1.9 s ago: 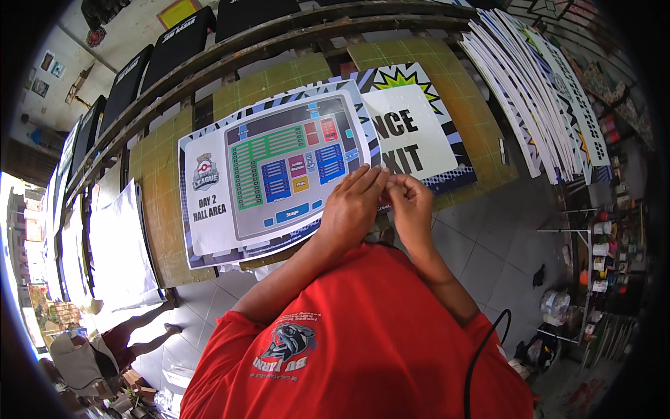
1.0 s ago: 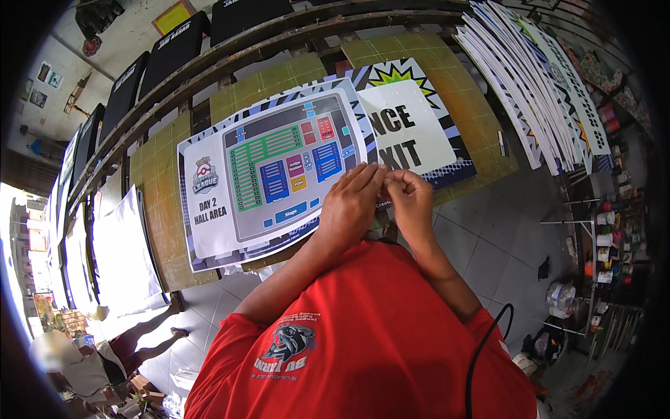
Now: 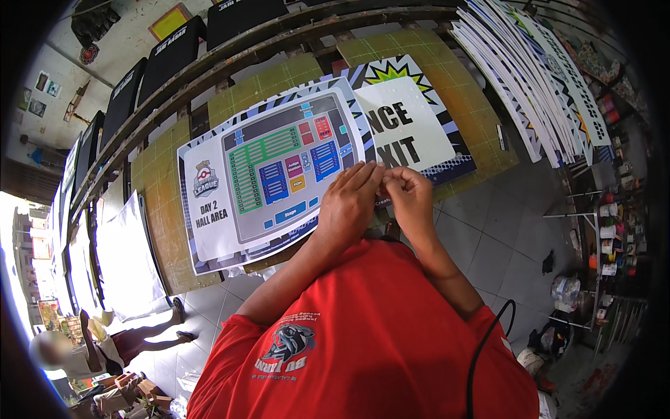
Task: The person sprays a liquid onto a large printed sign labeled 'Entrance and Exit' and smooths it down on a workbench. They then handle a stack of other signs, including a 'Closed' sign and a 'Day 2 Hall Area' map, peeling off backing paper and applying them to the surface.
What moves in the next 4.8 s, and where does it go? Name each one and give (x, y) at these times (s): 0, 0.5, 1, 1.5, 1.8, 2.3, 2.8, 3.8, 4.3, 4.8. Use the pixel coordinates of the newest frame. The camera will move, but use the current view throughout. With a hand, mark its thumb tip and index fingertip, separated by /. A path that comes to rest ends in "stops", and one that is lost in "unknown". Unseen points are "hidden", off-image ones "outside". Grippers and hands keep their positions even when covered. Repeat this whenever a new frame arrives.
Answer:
Day 2 Hall Area map sign: (274, 173) (275, 173) (276, 173) (276, 172) (275, 172) (274, 172) (231, 153) (65, 252) (54, 231) (81, 183)
left hand: (368, 189)/(379, 165) (369, 189)/(380, 165) (369, 191)/(381, 165) (373, 184)/(370, 173) (363, 180)/(363, 174) (355, 184)/(353, 179) (212, 222)/(201, 211) (71, 285)/(72, 280) (71, 235)/(71, 229) (78, 172)/(80, 167)
right hand: (385, 178)/(379, 179) (385, 178)/(379, 179) (385, 178)/(380, 180) (380, 178)/(375, 179) (373, 181)/(370, 183) (375, 192)/(367, 194) (296, 71)/(278, 68) unknown

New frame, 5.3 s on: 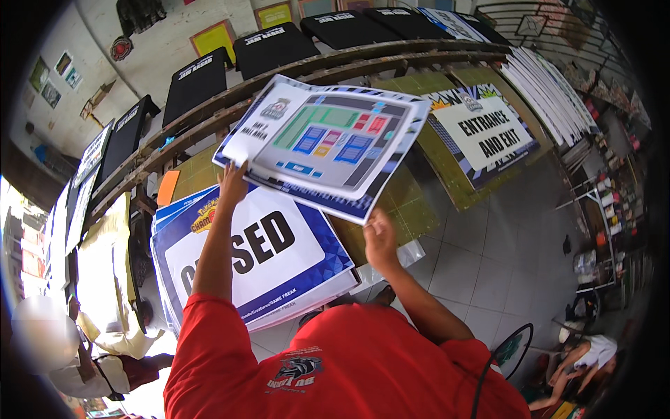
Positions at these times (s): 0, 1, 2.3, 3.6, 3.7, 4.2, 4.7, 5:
Day 2 Hall Area map sign: (322, 138) (311, 171) (301, 176) (283, 167) stops
left hand: (241, 178)/(247, 158) (332, 263)/(327, 240) (306, 253)/(303, 251) (264, 224)/(266, 221) (273, 214)/(272, 211) (286, 211)/(285, 213) (300, 215)/(300, 214) (299, 217)/(300, 216)
right hand: (366, 223)/(361, 217) (334, 262)/(331, 257) (321, 248)/(324, 246) (297, 232)/(301, 233) (296, 233)/(299, 233) (303, 232)/(307, 234) (308, 205)/(315, 209) (314, 209)/(318, 215)

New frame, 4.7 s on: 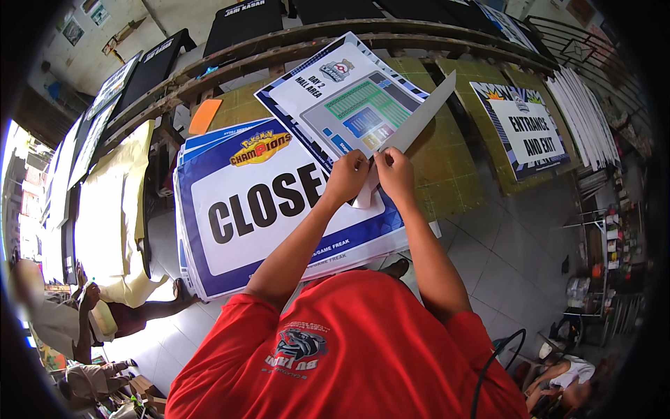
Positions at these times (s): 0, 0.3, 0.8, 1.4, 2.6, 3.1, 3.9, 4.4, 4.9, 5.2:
Day 2 Hall Area map sign: (358, 109) (358, 107) (359, 113) (375, 125) (379, 127) (379, 126) stops
left hand: (366, 162)/(364, 162) (363, 164)/(361, 164) (372, 176)/(371, 173) (391, 202)/(386, 197) (412, 189)/(409, 186) (410, 183)/(407, 181) (411, 185)/(408, 183) (419, 180)/(412, 176) (434, 167)/(426, 164) (430, 163)/(423, 162)
right hand: (377, 153)/(381, 160) (381, 160)/(382, 167) (395, 163)/(398, 170) (414, 190)/(412, 193) (407, 194)/(405, 197) (407, 195)/(406, 199) (420, 179)/(417, 183) (429, 174)/(426, 177) stops

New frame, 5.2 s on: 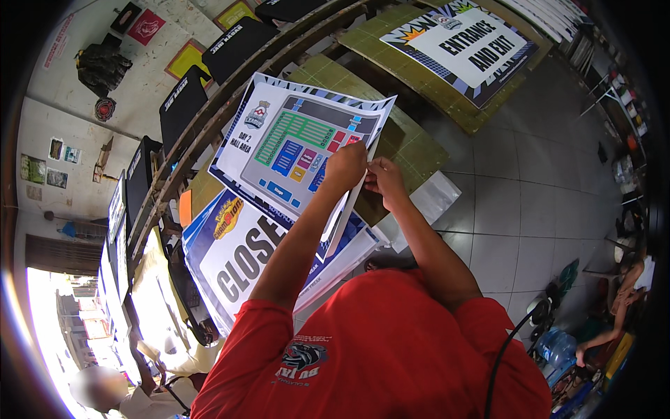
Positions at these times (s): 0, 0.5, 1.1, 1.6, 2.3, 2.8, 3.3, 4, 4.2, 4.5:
left hand: (364, 153)/(359, 155) (364, 153)/(358, 155) (373, 158)/(367, 159) (385, 139)/(376, 139) (380, 139)/(374, 141) (383, 144)/(379, 144) (380, 140)/(376, 141) (371, 131)/(365, 131) (367, 129)/(360, 128) (370, 120)/(362, 119)
right hand: (369, 164)/(369, 169) (370, 163)/(370, 167) (386, 139)/(385, 143) (385, 142)/(383, 148) (387, 144)/(387, 148) (397, 128)/(395, 131) (398, 123)/(395, 126) (383, 128)/(382, 135) (384, 124)/(381, 131) (386, 117)/(383, 123)

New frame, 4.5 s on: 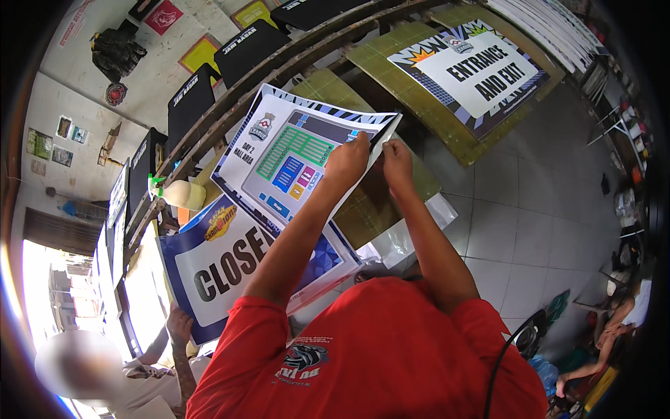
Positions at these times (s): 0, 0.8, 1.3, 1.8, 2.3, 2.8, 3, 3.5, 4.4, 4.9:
Day 2 Hall Area map sign: (297, 163) (313, 156) (318, 160) (317, 159) (313, 162) (305, 164) (300, 167) (281, 169) (271, 110) (162, 145)
left hand: (365, 147)/(359, 144) (381, 128)/(373, 129) (383, 177)/(371, 164) (364, 264)/(351, 246) (338, 245)/(338, 245) (316, 228)/(316, 231) (307, 226)/(309, 229) (300, 155)/(301, 157) (189, 46)/(204, 44) (169, 183)/(170, 160)
right hand: (383, 143)/(380, 149) (387, 136)/(385, 137) (398, 147)/(393, 144) (407, 148)/(403, 145) (386, 180)/(389, 168) (375, 181)/(380, 168) (367, 180)/(374, 167) (323, 177)/(326, 157) (208, 46)/(209, 43) (220, 152)/(212, 149)

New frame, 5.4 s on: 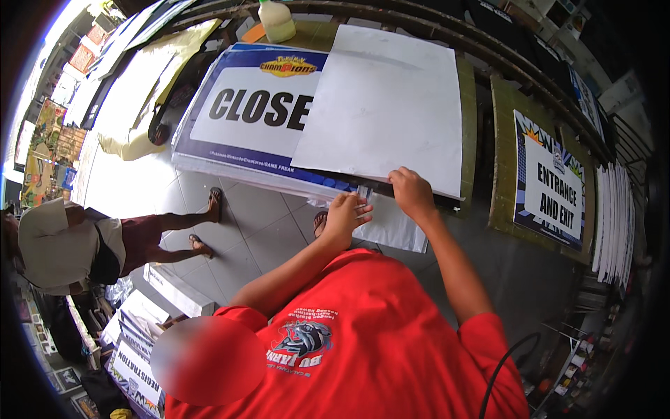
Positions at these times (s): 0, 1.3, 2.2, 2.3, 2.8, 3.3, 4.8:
Day 2 Hall Area map sign: (385, 108) (382, 114) (373, 115) (373, 114) (372, 114) (373, 120) (380, 116)
left hand: (355, 194)/(358, 190) (377, 229)/(373, 198) (357, 213)/(336, 180) (358, 216)/(335, 181) (357, 220)/(337, 184) (351, 219)/(336, 182) (373, 230)/(382, 197)
right hand: (395, 180)/(394, 180) (350, 178)/(353, 174) (339, 172)/(349, 172) (339, 171)/(349, 172) (341, 163)/(351, 163) (342, 161)/(351, 160) (363, 164)/(379, 164)

